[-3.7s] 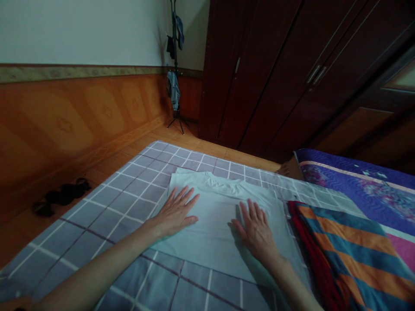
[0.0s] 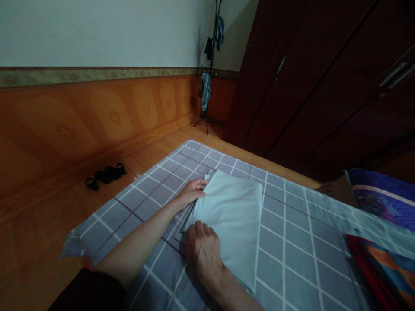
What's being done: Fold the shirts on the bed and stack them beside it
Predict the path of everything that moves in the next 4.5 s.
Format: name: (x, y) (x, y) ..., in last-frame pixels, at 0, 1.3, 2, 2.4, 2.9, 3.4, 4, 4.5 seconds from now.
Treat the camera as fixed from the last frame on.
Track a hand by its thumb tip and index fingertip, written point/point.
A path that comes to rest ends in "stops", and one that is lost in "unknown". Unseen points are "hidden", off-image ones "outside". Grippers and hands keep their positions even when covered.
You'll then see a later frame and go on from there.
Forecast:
pale blue T-shirt: (230, 223) (250, 250) (250, 246) (248, 244) (243, 247) stops
left hand: (206, 196)/(210, 185) (217, 204)/(218, 200) (215, 183)/(216, 186) (213, 188)/(214, 189) (233, 211)/(233, 194) (279, 229)/(278, 210) (293, 244)/(292, 220) (266, 203)/(266, 187)
right hand: (194, 237)/(189, 239) outside/(281, 307) outside outside (281, 301)/(273, 290) (282, 292)/(282, 264) (279, 292)/(279, 264) (282, 295)/(280, 265)

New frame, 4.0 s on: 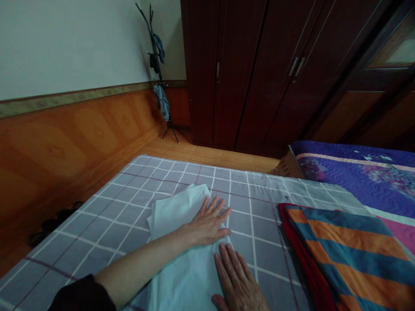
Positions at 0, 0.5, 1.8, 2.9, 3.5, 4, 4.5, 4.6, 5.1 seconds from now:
pale blue T-shirt: (187, 249) (187, 249) (187, 249) (187, 249) (187, 249) (187, 249) (187, 249) (187, 257) (187, 258)
left hand: (229, 230)/(230, 207) (208, 198)/(208, 182) (170, 224)/(170, 204) outside (211, 263)/(218, 233) (201, 227)/(203, 203) (160, 207)/(161, 198) (158, 207)/(161, 199) (158, 209)/(157, 208)
right hand: (221, 286)/(214, 257) (223, 287)/(214, 258) (217, 290)/(214, 260) (217, 289)/(224, 254) outside/(218, 285) outside/(222, 274) unknown

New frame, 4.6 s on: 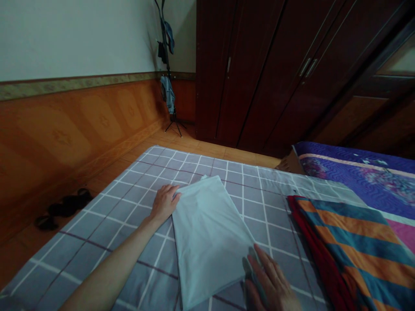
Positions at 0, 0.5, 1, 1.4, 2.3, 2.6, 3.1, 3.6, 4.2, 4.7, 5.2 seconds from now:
pale blue T-shirt: (209, 238) (209, 238) (208, 237) (209, 232) outside outside (400, 288) (406, 297) (379, 283) (391, 286) (392, 279)
left hand: (180, 193)/(181, 187) (179, 196)/(178, 195) (186, 193)/(186, 186) (198, 193)/(194, 191) (328, 202)/(316, 193) (392, 201)/(378, 193) (325, 205)/(330, 199) (351, 263)/(358, 249) (343, 262)/(353, 245) (343, 262)/(351, 243) (337, 250)/(327, 221)
right hand: (250, 282)/(248, 260) (257, 260)/(257, 261) (249, 239)/(249, 230) (253, 246)/(245, 247) outside outside outside (407, 243)/(410, 242) (378, 222)/(379, 221) (383, 214)/(393, 211) (330, 212)/(345, 205)

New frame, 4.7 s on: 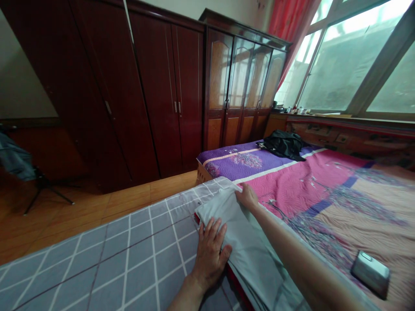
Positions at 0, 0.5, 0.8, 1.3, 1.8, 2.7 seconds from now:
left hand: (230, 248)/(228, 226) (225, 239)/(215, 218) (221, 234)/(209, 216) (214, 233)/(208, 216) stops
right hand: (235, 188)/(237, 183) (217, 205)/(222, 193) (213, 217)/(214, 204) (220, 235)/(221, 218) (231, 269)/(231, 241) (231, 229)/(238, 213)

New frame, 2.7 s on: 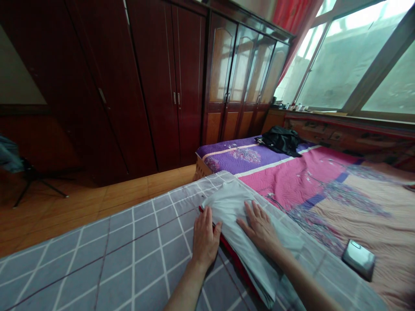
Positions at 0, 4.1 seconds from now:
right hand: (237, 220)/(243, 205) outside

